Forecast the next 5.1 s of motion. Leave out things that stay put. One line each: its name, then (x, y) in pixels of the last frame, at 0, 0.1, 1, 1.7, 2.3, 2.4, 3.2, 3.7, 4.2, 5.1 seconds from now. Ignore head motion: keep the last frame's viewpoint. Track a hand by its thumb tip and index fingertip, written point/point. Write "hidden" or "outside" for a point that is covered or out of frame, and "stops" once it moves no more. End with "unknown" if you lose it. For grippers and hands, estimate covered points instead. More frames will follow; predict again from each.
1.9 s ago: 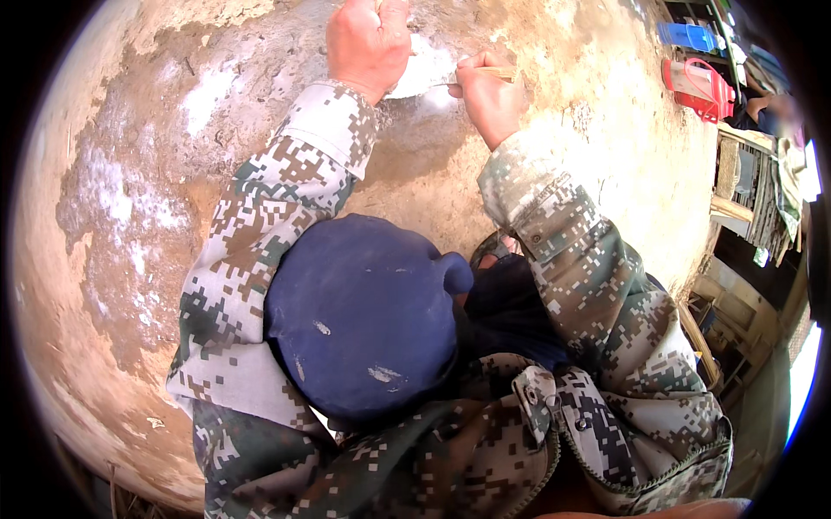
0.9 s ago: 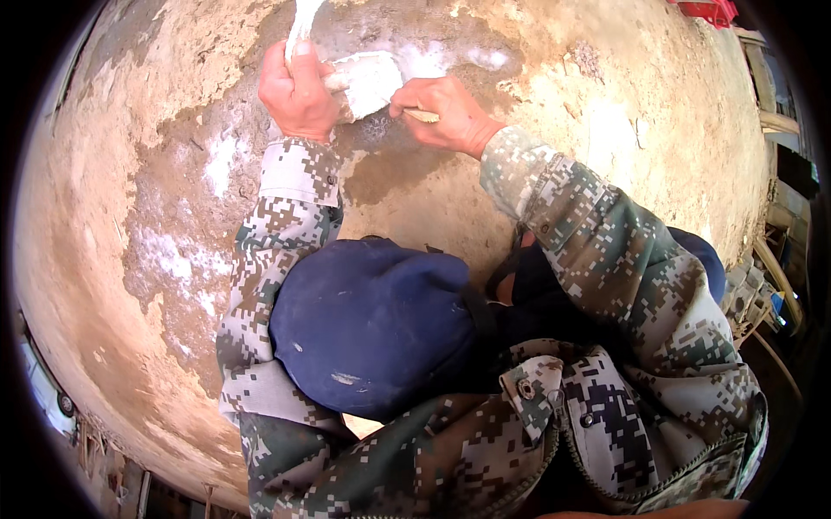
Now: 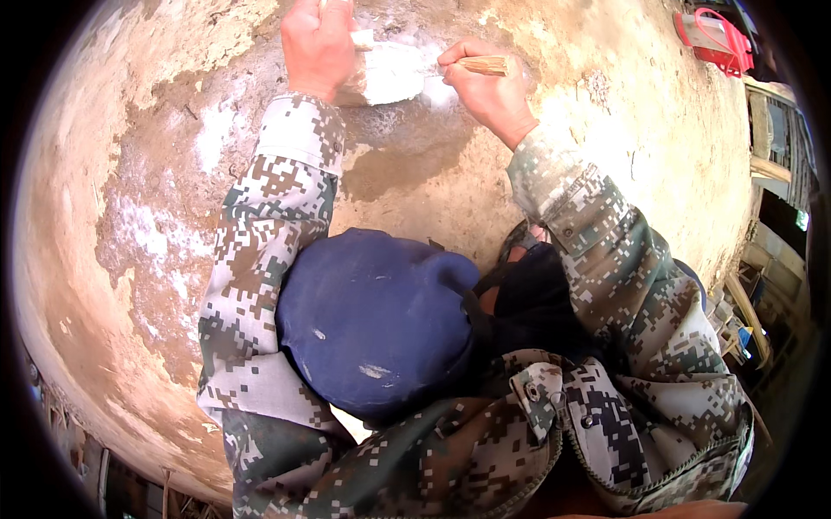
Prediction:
paint-stained scoop with short handle: (386, 74) (383, 72) (379, 75) (381, 56) (394, 63) (402, 63) (385, 63) (375, 61) (415, 60) (429, 38)
wooden stick with paint-covered tip: (473, 64) (481, 61) (434, 57) (414, 67) (437, 98) (456, 88) (444, 71) (414, 56) (472, 65) (480, 106)
left hand: outside/(346, 3) outside/(345, 3) (329, 4)/(331, 23) outside/(335, 15) (337, 6)/(341, 28) (341, 10)/(346, 32) outside/(338, 7) outside/(341, 7) outside outside
right hand: (455, 67)/(442, 64) (457, 64)/(447, 61) (412, 64)/(403, 61) (405, 71)/(396, 71) (434, 98)/(421, 95) (443, 91)/(431, 87) (419, 74)/(413, 71) (407, 60)/(403, 57) (455, 65)/(450, 61) (476, 109)/(468, 101)

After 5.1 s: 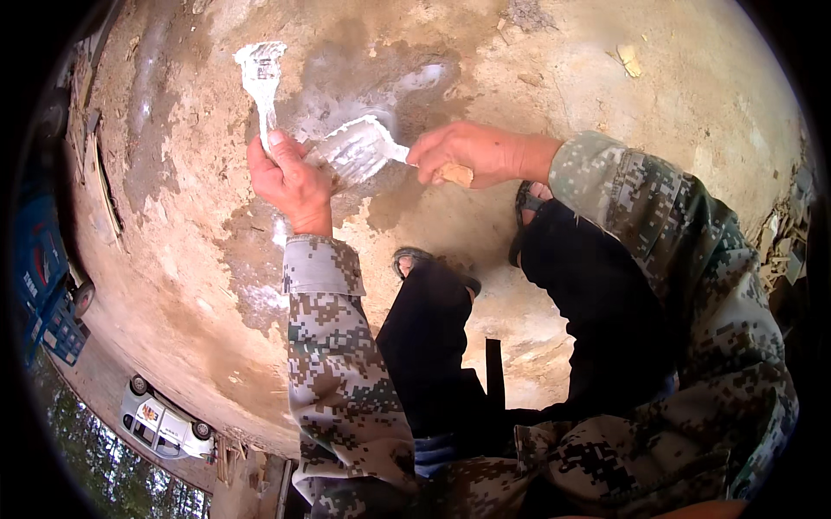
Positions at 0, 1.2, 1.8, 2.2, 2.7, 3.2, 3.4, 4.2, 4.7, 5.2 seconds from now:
paint-stained scoop with short handle: (352, 152) (693, 250) (724, 177) (613, 159) hidden hidden hidden hidden hidden hidden
white paint-covered paintbrush: (262, 83) (761, 98) (779, 138) (716, 149) outside hidden hidden hidden hidden hidden
left hand: (273, 134)/(286, 142) (766, 153)/(733, 135) (727, 169)/(725, 130) (548, 90)/(443, 83) unknown
right hand: (430, 170)/(418, 171) (722, 193)/(712, 173) (766, 160)/(758, 154) (702, 188)/(697, 186) outside unknown

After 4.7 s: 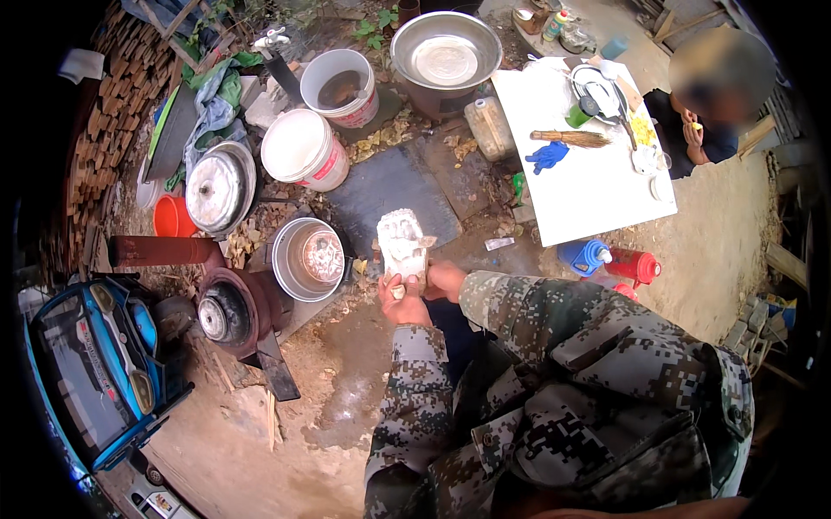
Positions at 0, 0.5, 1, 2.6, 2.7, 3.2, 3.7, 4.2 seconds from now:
paint-stained scoop with short handle: (401, 247) (357, 201) (346, 210) (350, 178) (350, 179) (355, 178) (341, 207) (349, 316)
white paint-covered paintbrush: (413, 243) (366, 197) (353, 204) hidden hidden (367, 173) (353, 197) (349, 301)
long-handled dark metal ladle: (341, 90) (341, 90) (335, 85) (324, 127) (324, 128) (323, 100) (331, 105) (328, 128)
left hand: (411, 279)/(401, 276) (369, 219)/(360, 219) (358, 223)/(345, 230) (364, 186)/(354, 187) (364, 186)/(353, 188) (368, 189)/(359, 191) (360, 211)/(352, 217) (366, 307)/(364, 316)
right hand: (423, 284)/(415, 268) (410, 139)/(408, 143) (365, 97)/(369, 106) (416, 128)/(418, 125) (416, 130)/(418, 126) (411, 99)/(410, 107) (364, 79)/(363, 88) (372, 127)/(373, 125)

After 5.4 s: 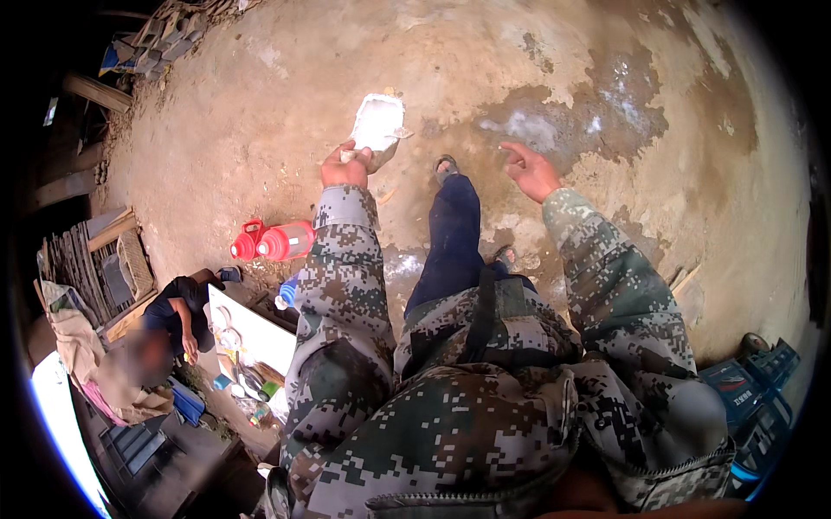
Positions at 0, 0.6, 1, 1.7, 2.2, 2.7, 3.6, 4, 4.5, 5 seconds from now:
paint-stained scoop with short handle: (377, 127) (379, 22) outside outside outside outside outside outside outside outside
white paint-covered paintbrush: (396, 132) (396, 12) outside outside outside outside outside outside outside outside
left hand: (367, 150)/(355, 144) (381, 38)/(370, 35) outside outside outside outside outside outside outside outside
right hand: (508, 169)/(504, 145) (403, 17)/(412, 19) outside outside outside outside outside outside outside outside

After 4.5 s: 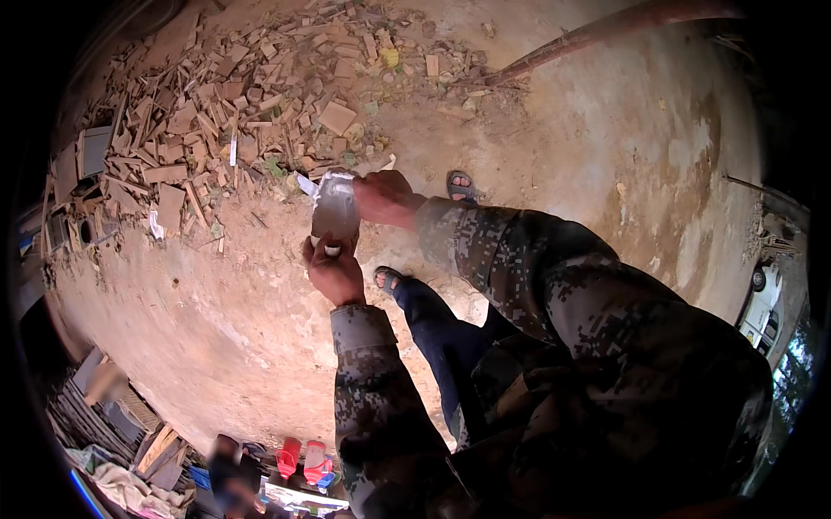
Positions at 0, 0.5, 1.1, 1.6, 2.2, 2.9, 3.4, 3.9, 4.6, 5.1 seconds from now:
paint-stained scoop with short handle: (335, 209) (417, 112) (418, 114) (425, 48) outside (401, 150) (290, 416) (296, 502) (323, 485) outside
white paint-covered paintbrush: (343, 186) (427, 105) (433, 94) (588, 106) (616, 122) (586, 114) (575, 76) (476, 12) (345, 86) (511, 47)
left hand: (343, 239)/(333, 233) (424, 136)/(406, 135) (407, 128)/(396, 131) (403, 81)/(420, 73) outside (345, 206)/(356, 211) (283, 439)/(277, 428) outside/(298, 517) outside outside
right hand: (365, 203)/(366, 199) (441, 122)/(442, 120) (451, 96)/(451, 96) (611, 121)/(601, 126) (634, 138)/(624, 140) (611, 137)/(598, 139) (625, 128)/(588, 123) (634, 68)/(567, 75) (496, 96)/(429, 37) (536, 55)/(535, 65)

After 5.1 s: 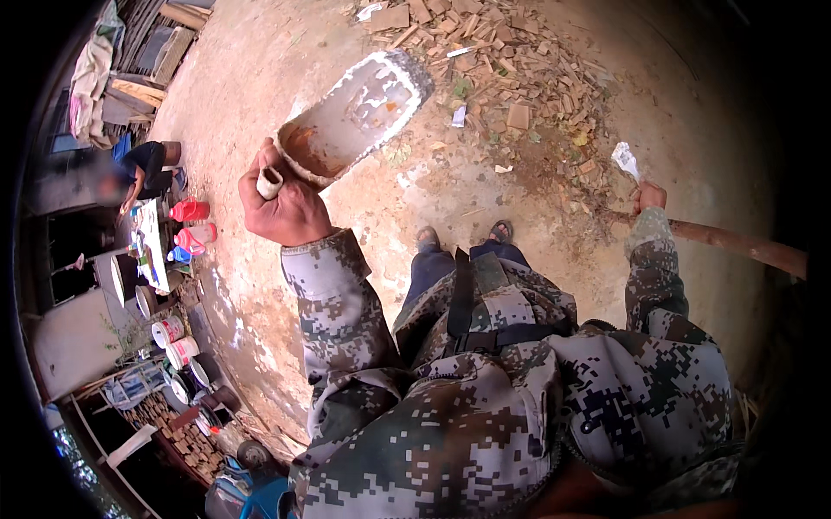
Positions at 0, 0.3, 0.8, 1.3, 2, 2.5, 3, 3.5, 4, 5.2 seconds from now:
paint-stained scoop with short handle: (353, 118) (351, 96) (299, 39) outside outside (553, 12) outside outside outside outside
white paint-covered paintbrush: (627, 162) (611, 218) (605, 217) (600, 208) outside outside outside (695, 7) outside (727, 224)
left hand: (263, 156)/(269, 160) (265, 120)/(267, 124) (211, 103)/(202, 106) (198, 21)/(165, 1) unknown
right hand: (633, 176)/(628, 182) (623, 230)/(620, 234) (611, 231)/(609, 231) (608, 219)/(607, 218) outside (649, 13)/outside (677, 11)/outside (703, 31)/(681, 6) (708, 8)/outside (717, 260)/(710, 240)

